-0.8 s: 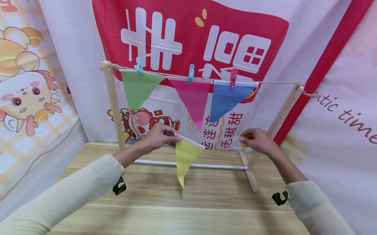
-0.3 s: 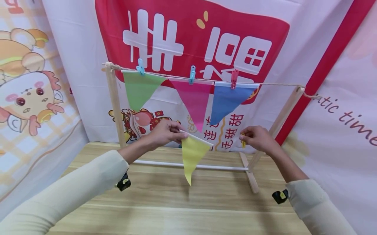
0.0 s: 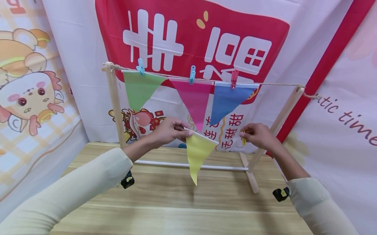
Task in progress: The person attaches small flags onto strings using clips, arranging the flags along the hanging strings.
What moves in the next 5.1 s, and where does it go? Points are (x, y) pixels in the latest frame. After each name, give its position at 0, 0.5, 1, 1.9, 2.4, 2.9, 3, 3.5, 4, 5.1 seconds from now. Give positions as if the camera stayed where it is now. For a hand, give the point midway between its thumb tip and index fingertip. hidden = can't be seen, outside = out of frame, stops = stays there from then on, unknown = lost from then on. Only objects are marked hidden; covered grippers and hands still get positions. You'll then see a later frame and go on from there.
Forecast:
yellow triangular flag: (199, 151) (205, 145) (207, 141) (218, 132) (220, 129) (227, 126) (228, 126) (233, 123) (240, 121) (261, 118)
yellow clothespin: (244, 138) (244, 133) (244, 128) (250, 114) (255, 108) (256, 102) (256, 101) (257, 100) (264, 95) (270, 87)
left hand: (190, 133) (195, 126) (196, 122) (205, 113) (208, 110) (213, 108) (214, 108) (219, 104) (225, 102) (242, 98)
right hand: (236, 134) (237, 128) (237, 123) (244, 108) (251, 98) (253, 92) (252, 91) (253, 91) (261, 85) (267, 76)

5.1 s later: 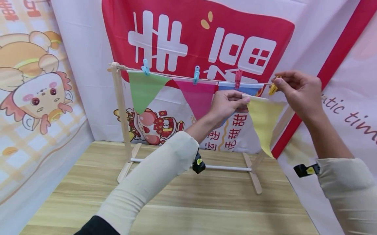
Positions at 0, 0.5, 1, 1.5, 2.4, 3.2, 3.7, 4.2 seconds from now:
yellow triangular flag: (266, 118) (271, 114) (280, 110) (283, 106) (282, 105) stops
yellow clothespin: (274, 87) (279, 81) (288, 77) (293, 78) (287, 79) (282, 81) stops
left hand: (246, 99) (252, 95) (259, 90) (261, 87) (260, 86) (258, 85) (259, 86) (257, 90)
right hand: (272, 77) (277, 70) (287, 66) (291, 68) (285, 66) (279, 71) (280, 70) (283, 65)

